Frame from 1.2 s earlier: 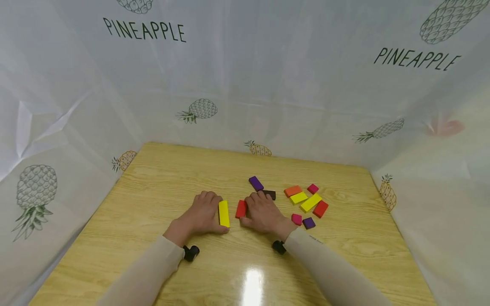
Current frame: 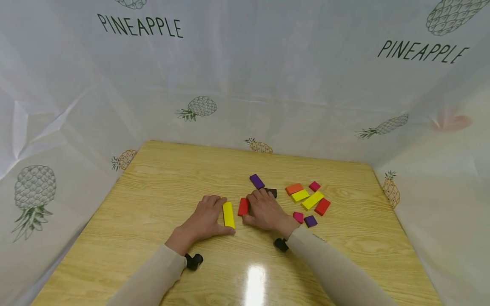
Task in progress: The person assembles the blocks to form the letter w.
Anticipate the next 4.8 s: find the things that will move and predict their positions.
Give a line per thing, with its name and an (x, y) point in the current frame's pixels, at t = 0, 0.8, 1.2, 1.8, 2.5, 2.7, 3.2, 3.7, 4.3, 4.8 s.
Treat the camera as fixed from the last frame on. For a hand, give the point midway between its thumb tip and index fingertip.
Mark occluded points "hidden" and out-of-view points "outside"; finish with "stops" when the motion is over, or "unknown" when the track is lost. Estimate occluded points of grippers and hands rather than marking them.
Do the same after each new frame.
red rectangular block: (243, 207) (245, 204) (236, 190) (225, 192) stops
right hand: (247, 210) (248, 207) (239, 193) (228, 193) (227, 193) (226, 193) (225, 195) (226, 196) (240, 190) (263, 190)

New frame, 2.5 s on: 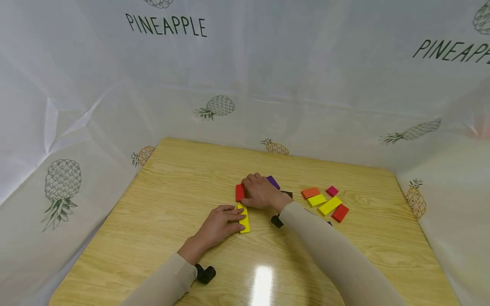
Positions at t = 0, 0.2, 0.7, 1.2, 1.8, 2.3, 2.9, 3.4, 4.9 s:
pink square block: (316, 224) (316, 224) (316, 224) (316, 224) (316, 224) (316, 224) (316, 224) (316, 224) (300, 224)
right hand: (242, 194) (242, 193) (241, 195) (242, 196) (256, 192) (280, 192) (285, 195) (295, 203) (304, 228)

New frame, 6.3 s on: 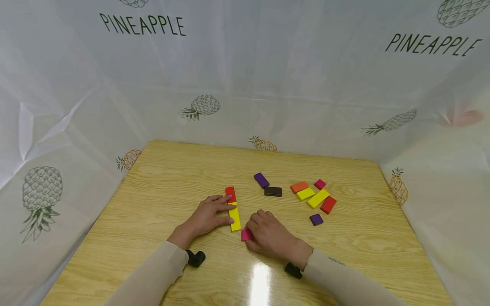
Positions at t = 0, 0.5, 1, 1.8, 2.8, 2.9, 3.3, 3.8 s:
right hand: (248, 239) (247, 239) (247, 239) (253, 231) (275, 196) (274, 196) (275, 199) (280, 200)

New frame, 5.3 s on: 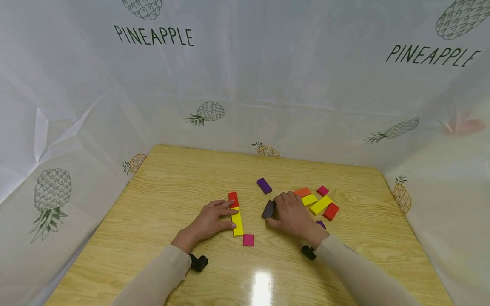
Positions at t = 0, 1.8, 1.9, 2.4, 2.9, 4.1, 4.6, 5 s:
dark brown rectangular block: (269, 210) hidden (259, 226) stops
purple rectangular block: (264, 186) (264, 186) (264, 186) (264, 186) (264, 186) (267, 188) (273, 195) (273, 195)

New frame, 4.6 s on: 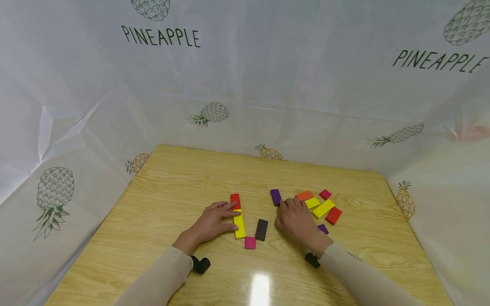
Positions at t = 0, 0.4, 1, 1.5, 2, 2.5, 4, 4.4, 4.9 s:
purple rectangular block: (276, 197) (276, 198) (273, 203) (273, 203) (272, 204) (268, 208) (264, 211) stops
right hand: (284, 215) (283, 215) (280, 218) (276, 206) (278, 208) (275, 211) (270, 213) stops

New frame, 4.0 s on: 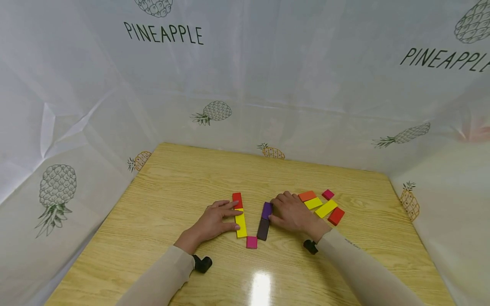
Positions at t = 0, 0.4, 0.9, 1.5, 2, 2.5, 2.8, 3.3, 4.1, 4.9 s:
purple square block: hidden hidden hidden hidden hidden hidden hidden hidden (325, 231) (292, 205)
right hand: (272, 213) (272, 213) (272, 213) (278, 212) (288, 213) (303, 216) (312, 220) (326, 226) (331, 236) (297, 210)

